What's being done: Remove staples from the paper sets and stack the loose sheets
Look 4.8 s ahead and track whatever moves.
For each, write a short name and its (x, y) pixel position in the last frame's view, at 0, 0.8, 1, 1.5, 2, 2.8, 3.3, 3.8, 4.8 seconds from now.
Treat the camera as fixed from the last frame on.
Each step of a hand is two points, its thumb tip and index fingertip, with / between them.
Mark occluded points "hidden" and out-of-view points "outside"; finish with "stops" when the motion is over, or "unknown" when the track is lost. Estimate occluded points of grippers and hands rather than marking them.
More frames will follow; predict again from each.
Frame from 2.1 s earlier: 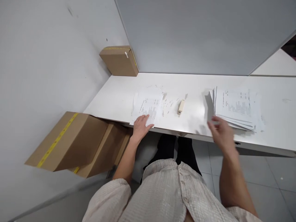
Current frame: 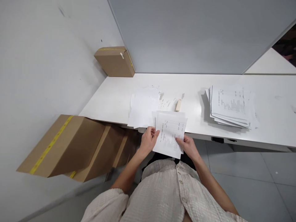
printed paper set: (169, 134) (189, 104) (186, 108) (186, 108) (185, 114) (183, 123) (185, 122) (184, 131) (185, 131)
left hand: (159, 132)/(157, 130) (168, 108)/(168, 108) (168, 112)/(169, 110) (170, 112)/(171, 114) (169, 112)/(171, 110) (170, 119)/(165, 126) (171, 119)/(164, 126) (173, 125)/(169, 132) (170, 114)/(177, 109)
right hand: (177, 138)/(175, 137) (194, 113)/(194, 108) (190, 115)/(192, 108) (191, 113)/(193, 108) (191, 114)/(190, 112) (192, 125)/(190, 123) (193, 125)/(192, 124) (193, 131)/(191, 130) (194, 130)/(193, 129)

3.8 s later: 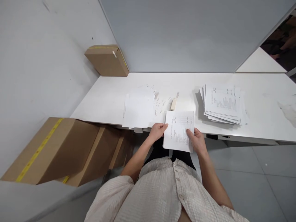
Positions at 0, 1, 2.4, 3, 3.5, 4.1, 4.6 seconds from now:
printed paper set: (179, 130) (180, 130) (220, 101) stops
blank white paper set: (139, 110) (139, 110) (139, 110) (140, 112) (159, 130) (163, 133) (168, 118)
left hand: (168, 124)/(164, 132) (165, 114)/(171, 108) (148, 130)/(147, 123) (147, 127)/(149, 127) (158, 139)/(154, 135) (152, 131)/(154, 132) (153, 122)/(154, 124)
right hand: (187, 130)/(186, 128) (189, 128)/(188, 128) (227, 106)/(228, 101) (168, 129)/(164, 130) (169, 134)/(173, 137) (173, 137)/(175, 141) (181, 125)/(181, 125)

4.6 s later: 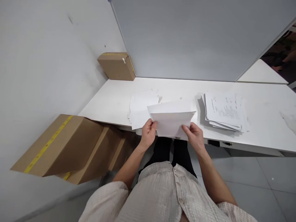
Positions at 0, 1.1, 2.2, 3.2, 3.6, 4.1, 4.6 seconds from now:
blank white paper set: (171, 120) (178, 119) (180, 138) (183, 131) (183, 133) (226, 108) (218, 108)
left hand: (157, 123)/(158, 125) (163, 112)/(160, 120) (169, 125)/(168, 127) (168, 118)/(175, 112) (167, 118)/(175, 112) (169, 124)/(173, 119) (134, 129)/(138, 126)
right hand: (183, 127)/(183, 128) (187, 118)/(187, 120) (188, 138)/(186, 138) (191, 134)/(190, 135) (192, 136)/(191, 137) (247, 108)/(248, 110) (188, 133)/(187, 129)

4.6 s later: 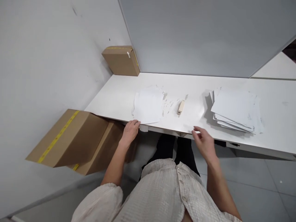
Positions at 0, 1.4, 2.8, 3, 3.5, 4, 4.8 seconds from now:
blank white paper set: (149, 107) (158, 124) (192, 137) (211, 122) (170, 134) (166, 135) (166, 137)
printed paper sheet: hidden hidden (163, 142) (160, 135) hidden hidden hidden
left hand: (138, 125)/(142, 123) (163, 132)/(164, 131) (151, 142)/(153, 139) (151, 140)/(150, 138) (158, 138)/(157, 136) (158, 136)/(160, 136) (157, 135)/(159, 137)
right hand: (194, 132)/(193, 128) (172, 138)/(174, 143) (202, 144)/(201, 143) (228, 141)/(228, 137) (182, 140)/(183, 144) (178, 139)/(181, 144) (179, 138)/(178, 140)

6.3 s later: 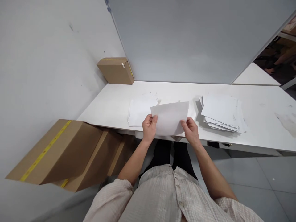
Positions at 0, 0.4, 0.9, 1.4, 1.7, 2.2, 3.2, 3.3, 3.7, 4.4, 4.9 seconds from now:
blank white paper set: (170, 118) (167, 142) (169, 137) (182, 139) (184, 141) (185, 137) (185, 137) (185, 139) (230, 110) (222, 112) (222, 112)
left hand: (156, 117)/(157, 117) (156, 131)/(156, 133) (158, 126)/(158, 128) (171, 125)/(171, 121) (171, 127)/(171, 124) (172, 124)/(172, 119) (168, 121)/(175, 115) (168, 121)/(173, 113) (168, 120)/(169, 114) (151, 126)/(149, 120) (149, 123)/(150, 121)
right hand: (183, 122)/(181, 121) (176, 138)/(177, 142) (179, 133)/(181, 139) (192, 137)/(193, 142) (194, 139)/(194, 143) (195, 137)/(196, 141) (195, 137)/(196, 141) (195, 139)/(197, 143) (242, 113)/(242, 117) (193, 133)/(193, 132) (181, 141)/(179, 141)

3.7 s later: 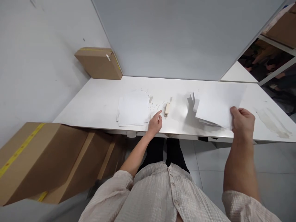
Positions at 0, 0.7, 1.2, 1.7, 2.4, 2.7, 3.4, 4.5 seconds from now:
blank white paper set: (219, 106) (212, 108) stops
blank white paper sheet: (134, 110) (134, 110) (133, 108) (135, 110) (166, 140) (166, 140) (163, 139) (177, 113)
blank white paper sheet: hidden hidden hidden hidden (133, 109) (134, 110) (162, 138) (176, 113)
left hand: (161, 118)/(162, 111) (143, 124)/(141, 118) (141, 121)/(142, 120) (140, 119)/(140, 121) (147, 122)/(148, 119) (145, 118)/(146, 119) (167, 152)/(170, 153) (156, 113)/(158, 111)
right hand: (230, 109)/(230, 113) (186, 130)/(186, 128) (174, 138)/(172, 138) (170, 140)/(168, 140) (171, 142)/(169, 140) (172, 142)/(170, 139) (176, 136)/(169, 138) (181, 120)/(180, 115)

